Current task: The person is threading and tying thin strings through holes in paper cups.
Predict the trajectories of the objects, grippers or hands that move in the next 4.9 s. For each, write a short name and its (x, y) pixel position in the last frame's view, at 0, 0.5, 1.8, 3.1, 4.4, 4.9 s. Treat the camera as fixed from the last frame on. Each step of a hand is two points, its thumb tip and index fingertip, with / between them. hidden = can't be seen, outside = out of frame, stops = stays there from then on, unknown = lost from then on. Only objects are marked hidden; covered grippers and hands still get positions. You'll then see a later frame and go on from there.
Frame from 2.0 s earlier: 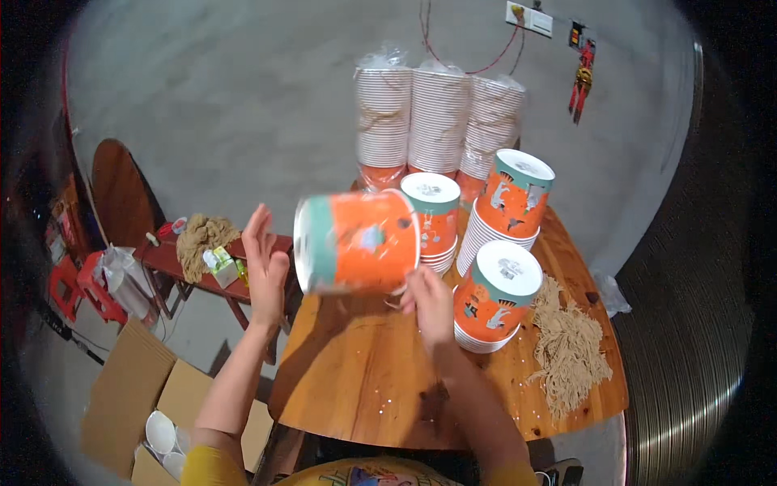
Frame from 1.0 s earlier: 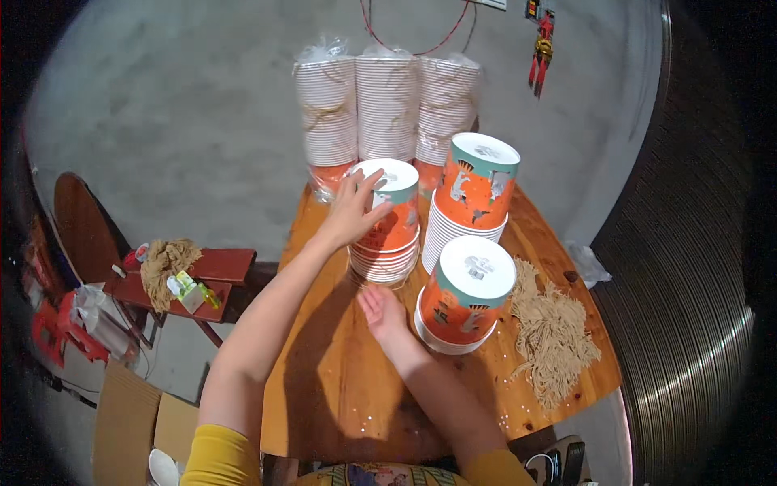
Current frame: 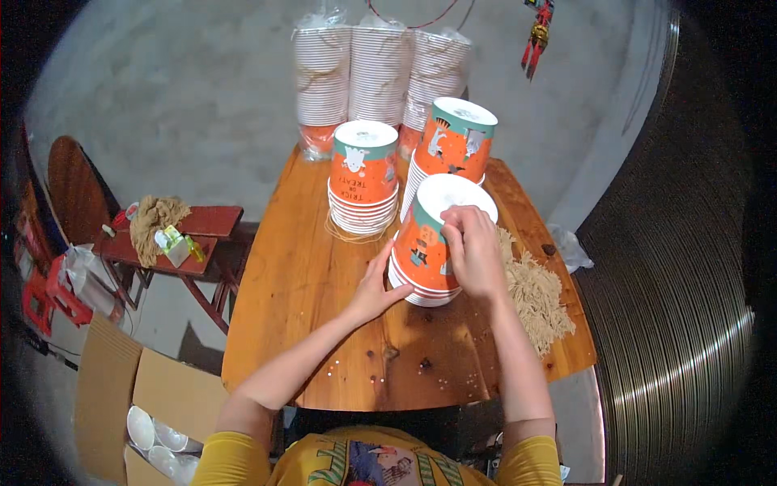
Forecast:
orange Halloween paper cup: (439, 233) (479, 177) (369, 293) (370, 294) (349, 311) (354, 312)
thin tan string: hidden hidden hidden (374, 371) (363, 327) (370, 329)
left hand: (412, 288)/(388, 240) (427, 246)/(420, 202) (363, 360)/(378, 330) (375, 383)/(351, 373) (331, 325)/(352, 304) (339, 328)/(363, 304)
right hand: (449, 227)/(453, 218) (527, 212)/(541, 209) (421, 349)/(426, 344) (382, 370)/(377, 369) (370, 333)/(376, 335) (375, 336)/(384, 339)

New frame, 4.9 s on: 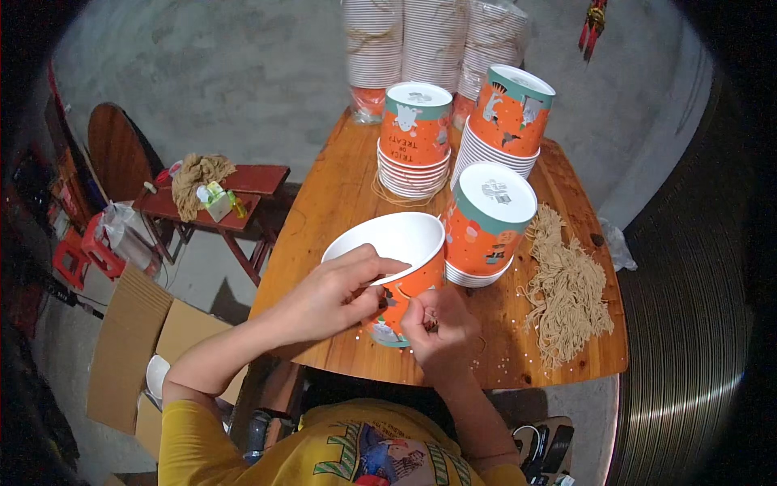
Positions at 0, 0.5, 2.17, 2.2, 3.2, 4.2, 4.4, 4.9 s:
orange Halloween paper cup: (391, 273) (394, 274) (386, 251) stops
thin tan string: (406, 294) (411, 296) (414, 278) (414, 277) (431, 289) (435, 285) (427, 291) (427, 289)
left hand: (373, 289)/(402, 266) (379, 295)/(408, 272) (418, 273)/(424, 275) (419, 272)/(425, 274) (426, 291)/(427, 293) (428, 287)/(428, 291) (426, 287)/(427, 288) (414, 291)/(421, 282)
right hand: (410, 303)/(419, 307) (420, 303)/(426, 309) (419, 289)/(424, 290) (419, 289)/(424, 289) (427, 268)/(437, 269) (433, 297)/(441, 300) (419, 299)/(425, 303) (434, 293)/(432, 294)

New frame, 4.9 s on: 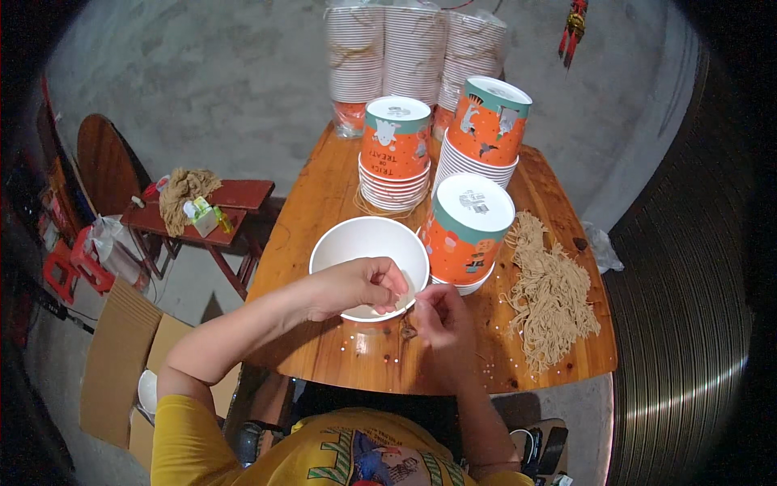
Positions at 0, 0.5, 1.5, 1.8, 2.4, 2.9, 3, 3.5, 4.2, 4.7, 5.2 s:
right hand: (416, 302)/(415, 303) (407, 305)/(410, 301) (405, 308)/(411, 307) (401, 310)/(409, 310) (402, 309)/(408, 308) (403, 309)/(408, 309) (407, 308)/(412, 306) (409, 309)/(419, 301) (412, 308)/(414, 309) (419, 309)/(422, 306) (410, 311)/(419, 309)

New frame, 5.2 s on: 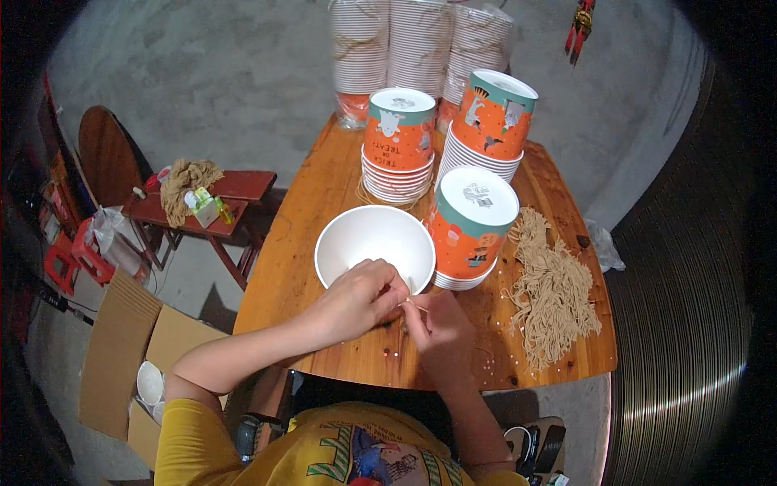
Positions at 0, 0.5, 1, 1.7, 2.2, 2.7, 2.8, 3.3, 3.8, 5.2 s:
orange Halloween paper cup: (374, 253) (374, 253) (370, 263) (371, 263) (395, 269) (367, 262) (366, 261) (356, 260) (338, 262) (332, 266)
thin tan string: (414, 304) (410, 318) (397, 297) hidden hidden (381, 254) (419, 251) (411, 274) (381, 248) (352, 241)
left hand: (403, 295)/(391, 296) (394, 295)/(387, 289) (370, 319)/(363, 308) (362, 321)/(360, 305) (355, 320)/(358, 309) (309, 285)/(317, 275) (303, 278)/(309, 267) (300, 266)/(310, 256) (333, 284)/(355, 260) (333, 284)/(339, 271)
right hand: (409, 305)/(419, 303) (410, 325)/(416, 324) (411, 295)/(410, 284) (392, 265)/(399, 267) (388, 258)/(398, 260) (526, 252)/(515, 233) (553, 255)/(547, 235) (507, 285)/(510, 280) (506, 276)/(497, 268) (370, 291)/(372, 281)

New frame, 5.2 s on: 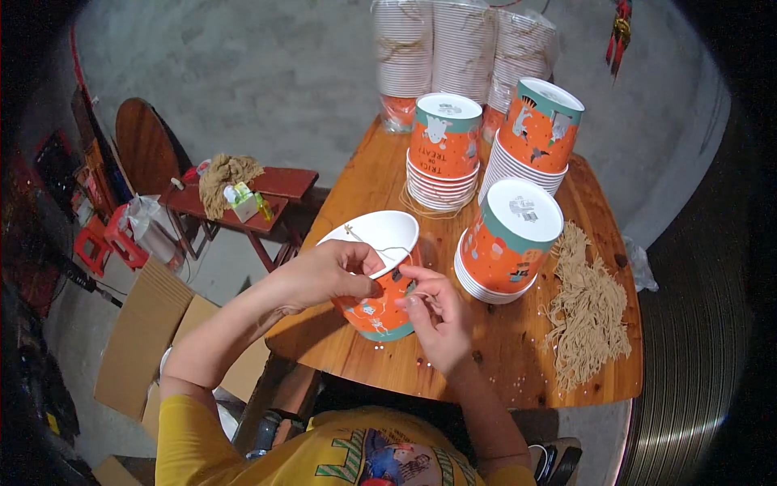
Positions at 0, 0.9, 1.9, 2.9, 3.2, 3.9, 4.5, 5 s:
orange Halloween paper cup: (374, 273) (382, 280) (387, 282) (404, 270) stops
thin tan string: (396, 249) (417, 259) (424, 260) (440, 277) (442, 280) (442, 280) (439, 269) (437, 265)
left hand: (375, 291)/(381, 278) (395, 309)/(399, 300) (399, 315)/(402, 305) (425, 333)/(433, 307) (433, 348)/(430, 331) (441, 325)/(440, 318) (414, 320)/(420, 305) (417, 316)/(425, 298)
right hand: (411, 301)/(413, 290) (415, 332)/(418, 323) (422, 335)/(425, 329) (429, 338)/(437, 332) (443, 338)/(446, 331) (449, 333)/(450, 329) (442, 326)/(449, 327) (430, 313)/(439, 319)

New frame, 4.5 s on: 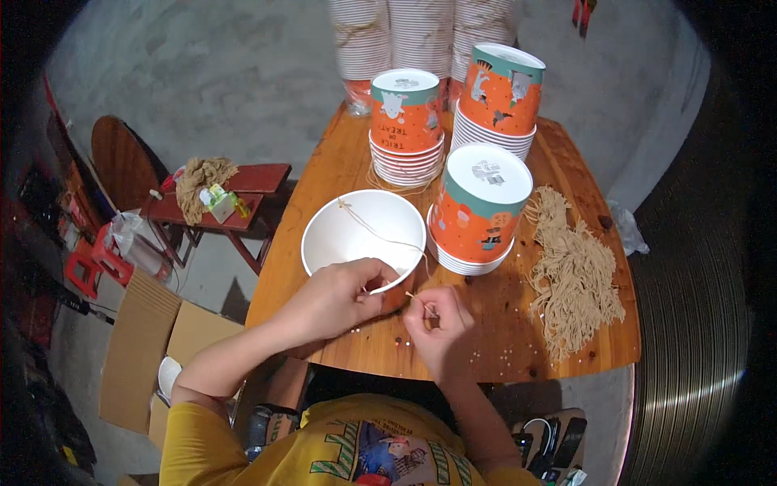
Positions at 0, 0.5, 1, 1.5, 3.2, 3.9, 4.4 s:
thin tan string: (403, 243) (400, 239) (403, 244) (418, 243) (405, 243) (418, 252) (419, 252)
left hand: (382, 298)/(387, 282) (383, 293)/(391, 274) (396, 284)/(399, 282) (408, 253)/(407, 260) (424, 277)/(426, 284) (423, 280)/(423, 279) (422, 279)/(424, 274)
right hand: (414, 302)/(420, 302) (399, 290)/(408, 295) (406, 292)/(413, 294) (421, 294)/(430, 296) (432, 287)/(439, 279) (428, 292)/(436, 291) (432, 298)/(434, 292)

